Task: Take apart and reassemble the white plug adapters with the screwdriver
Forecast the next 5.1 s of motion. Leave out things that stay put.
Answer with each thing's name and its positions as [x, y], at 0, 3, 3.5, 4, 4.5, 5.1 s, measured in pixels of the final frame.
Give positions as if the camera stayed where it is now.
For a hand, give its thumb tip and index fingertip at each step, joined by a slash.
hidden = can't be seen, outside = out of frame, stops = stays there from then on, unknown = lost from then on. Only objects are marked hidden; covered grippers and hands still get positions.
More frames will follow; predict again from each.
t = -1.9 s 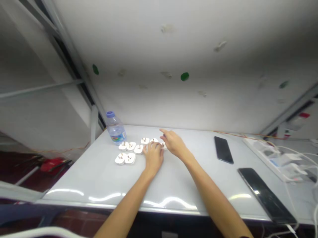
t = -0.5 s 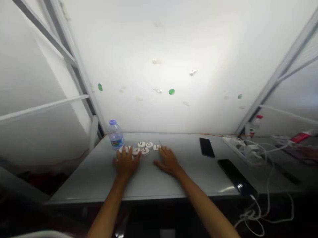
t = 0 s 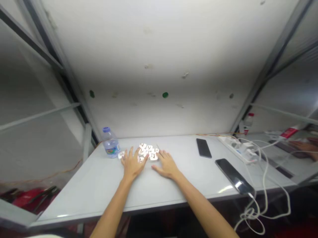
small screwdriver: [159, 149] hidden [165, 153] [173, 153] [179, 150] [175, 151]
white plug adapter: [156, 151] hidden [164, 144] stops
white plug adapter: [150, 148] [157, 142] [159, 139] stops
left hand: [147, 155]/[140, 148] [157, 160]/[150, 148] [157, 159]/[150, 146] [158, 156]/[151, 149] [153, 156]/[152, 150] [155, 152]/[157, 149]

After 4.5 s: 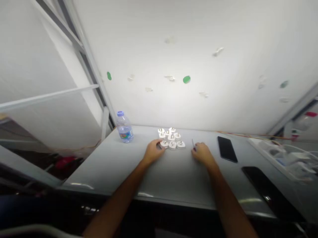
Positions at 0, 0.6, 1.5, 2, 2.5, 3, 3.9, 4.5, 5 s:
small screwdriver: [194, 146] [190, 146] [183, 150] [182, 149] [182, 149] [183, 150] [183, 150] [191, 150] [186, 151]
white plug adapter: [164, 144] [167, 144] [168, 148] [167, 148] [167, 147] [167, 148] [168, 149] [169, 148] [177, 150]
left hand: [165, 148]/[164, 141] [168, 145]/[169, 141] [169, 149]/[171, 144] [169, 149]/[170, 144] [168, 148]/[169, 144] [168, 149]/[170, 145] [169, 150]/[170, 145] [172, 152]/[171, 144] [176, 154]/[175, 147]
right hand: [195, 150]/[194, 149] [188, 144]/[188, 150] [185, 145]/[186, 147] [186, 146]/[186, 147] [186, 147]/[186, 149] [186, 146]/[187, 148] [185, 148]/[185, 147] [192, 146]/[192, 148] [181, 154]/[180, 150]

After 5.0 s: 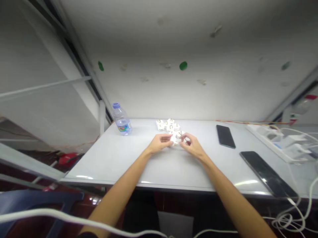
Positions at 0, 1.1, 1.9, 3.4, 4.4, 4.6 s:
small screwdriver: [185, 139] [190, 138] [184, 138] [179, 139] stops
white plug adapter: [175, 139] [186, 139] stops
white plug adapter: [173, 134] [172, 134] [167, 140] [164, 138] stops
left hand: [174, 143]/[174, 136] [176, 138]/[170, 130] [167, 139]/[168, 136] [166, 139]/[167, 134] stops
right hand: [180, 143]/[179, 139] [186, 142]/[185, 133] [185, 133]/[186, 140] [182, 134]/[184, 137] [180, 137]/[179, 138] [180, 136]/[179, 138]

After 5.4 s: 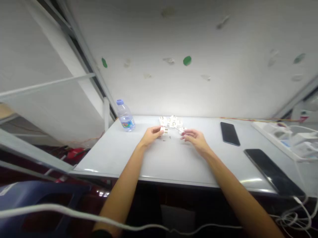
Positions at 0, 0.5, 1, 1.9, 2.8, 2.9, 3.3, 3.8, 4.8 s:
small screwdriver: [182, 134] [181, 144] [186, 140] [194, 128] [183, 135] [182, 135] stops
white plug adapter: [163, 130] [177, 140] [186, 137] [187, 139] hidden hidden hidden hidden hidden
white plug adapter: [183, 130] [183, 130] [183, 130] [178, 132] [166, 135] stops
white plug cover: hidden hidden [159, 136] [150, 130] stops
left hand: [166, 132]/[166, 128] [176, 139]/[178, 136] [161, 132]/[162, 134] [180, 136]/[180, 130] [169, 137]/[168, 130] [168, 136]/[168, 131] stops
right hand: [183, 136]/[183, 134] [176, 145]/[173, 135] [185, 141]/[183, 134] [192, 129]/[192, 126] [186, 130]/[184, 135] [185, 131]/[184, 136] [183, 132]/[183, 136] [182, 132]/[182, 136] [182, 134]/[180, 133]

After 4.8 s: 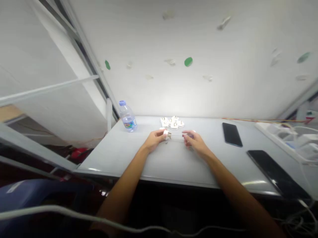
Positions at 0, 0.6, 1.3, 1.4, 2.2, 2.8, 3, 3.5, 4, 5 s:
small screwdriver: [182, 136] [181, 136] [183, 135] [183, 137] [184, 134] [191, 129] [193, 128] [192, 131] [183, 135] [181, 136]
white plug adapter: [166, 134] [167, 134] [175, 138] [176, 139] [184, 138] [184, 135] [184, 135] [184, 135] [184, 135] hidden
white plug adapter: [174, 125] [174, 125] [174, 125] [174, 125] [174, 125] [174, 125] [171, 130] [170, 130] [165, 135] [166, 136]
left hand: [168, 135]/[169, 131] [168, 135]/[168, 130] [176, 141]/[176, 135] [177, 141]/[177, 136] [158, 133]/[158, 133] [174, 133]/[174, 128] [173, 135]/[170, 131] [173, 135]/[171, 128] [168, 140]/[168, 131] [167, 134]/[169, 132]
right hand: [183, 135]/[182, 134] [182, 135]/[181, 137] [182, 142]/[184, 142] [177, 144]/[182, 142] [184, 140]/[184, 137] [191, 134]/[191, 134] [190, 132]/[188, 132] [189, 132]/[187, 129] [186, 131]/[186, 136] [183, 134]/[183, 136]

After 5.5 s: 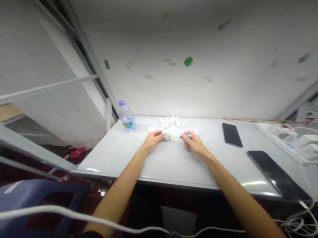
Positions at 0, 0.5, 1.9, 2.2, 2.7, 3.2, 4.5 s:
small screwdriver: [180, 137] [181, 137] [183, 143] [183, 143] [182, 140] [185, 132] [184, 135]
white plug adapter: [166, 136] [166, 135] [176, 139] [179, 141] [182, 139] stops
white plug adapter: [165, 124] [165, 124] [165, 124] [165, 124] [165, 124] [164, 123] [168, 134]
left hand: [166, 134]/[168, 133] [167, 134]/[168, 132] [176, 140]/[175, 135] [162, 131]/[163, 134] [160, 135]/[160, 132] [167, 130]/[167, 125] [169, 136]/[170, 130]
right hand: [182, 135]/[183, 136] [183, 134]/[183, 136] [177, 143]/[176, 138] [181, 144]/[178, 140] [181, 143]/[180, 139] [185, 138]/[183, 133] [187, 131]/[185, 135]

